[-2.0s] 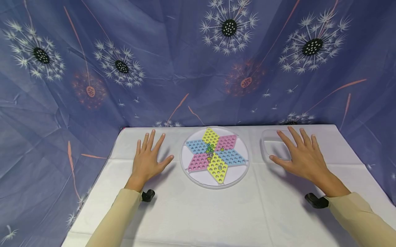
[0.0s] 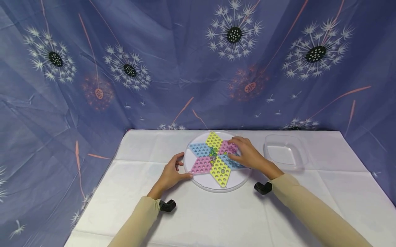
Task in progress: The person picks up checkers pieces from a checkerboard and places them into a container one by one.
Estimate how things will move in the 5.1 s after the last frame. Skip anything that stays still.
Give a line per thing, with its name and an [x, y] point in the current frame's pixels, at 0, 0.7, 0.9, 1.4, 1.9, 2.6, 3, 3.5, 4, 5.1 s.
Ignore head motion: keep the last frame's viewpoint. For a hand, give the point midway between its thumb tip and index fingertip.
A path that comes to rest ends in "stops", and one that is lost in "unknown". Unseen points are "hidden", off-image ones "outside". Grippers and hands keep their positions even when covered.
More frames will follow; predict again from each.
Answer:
yellow-green glass marble: [225, 153] [225, 153] [225, 153] [225, 153] [225, 153] [226, 146] [225, 142] [224, 142] [227, 141] [270, 136]
right hand: [232, 149] [228, 155] [229, 155] [229, 155] [229, 154] [229, 147] [230, 143] [229, 143] [231, 142] [274, 137]

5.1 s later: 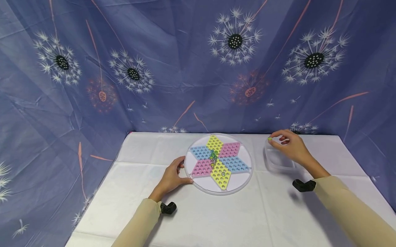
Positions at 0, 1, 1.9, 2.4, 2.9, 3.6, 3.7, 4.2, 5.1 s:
yellow-green glass marble: [270, 139] [272, 143] [271, 147] [267, 153] stops
right hand: [274, 140] [276, 144] [275, 149] [274, 148] [275, 147] [275, 144] [274, 143] [268, 143] [248, 148]

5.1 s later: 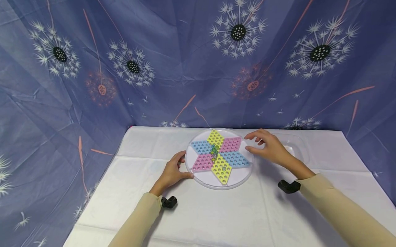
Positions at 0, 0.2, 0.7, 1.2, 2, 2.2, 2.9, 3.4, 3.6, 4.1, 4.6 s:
clear glass marble: [224, 168] [224, 168] [224, 168] [224, 168] [223, 168] [223, 168] [223, 168] [224, 168] [224, 167] [225, 161] [225, 147]
right hand: [250, 144] [246, 146] [237, 151] [231, 156] [227, 169] [227, 169] [228, 170] [228, 170] [228, 170] [229, 162] [229, 149]

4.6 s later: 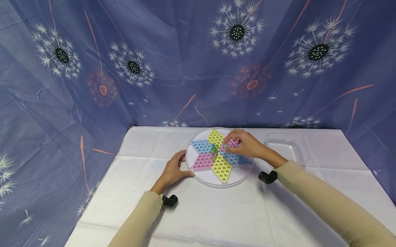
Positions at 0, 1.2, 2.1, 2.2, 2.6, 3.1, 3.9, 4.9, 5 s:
clear glass marble: [225, 146] [228, 132] [263, 131] [266, 132] [278, 135] [279, 136] [273, 146] hidden hidden
right hand: [229, 148] [232, 134] [267, 133] [271, 134] [281, 135] [283, 137] [277, 147] stops

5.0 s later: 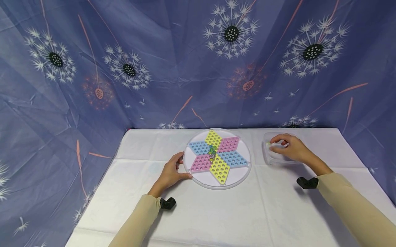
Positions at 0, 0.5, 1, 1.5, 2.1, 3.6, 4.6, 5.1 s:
right hand: [275, 146] [274, 145] [271, 139] [263, 130] [252, 128] [219, 138] [218, 149] [218, 149]

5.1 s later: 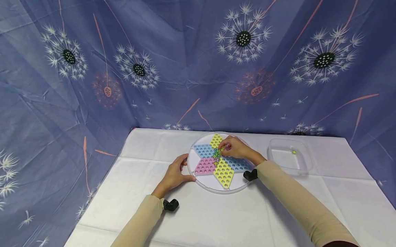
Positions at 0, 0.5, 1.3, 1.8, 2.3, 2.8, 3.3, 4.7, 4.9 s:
green glass marble: [220, 152] [220, 152] [220, 142] [219, 137] [221, 137] [235, 135] [256, 137] [279, 146] [277, 149]
right hand: [223, 153] [223, 153] [223, 143] [223, 138] [225, 138] [239, 138] [259, 138] [283, 147] [281, 150]

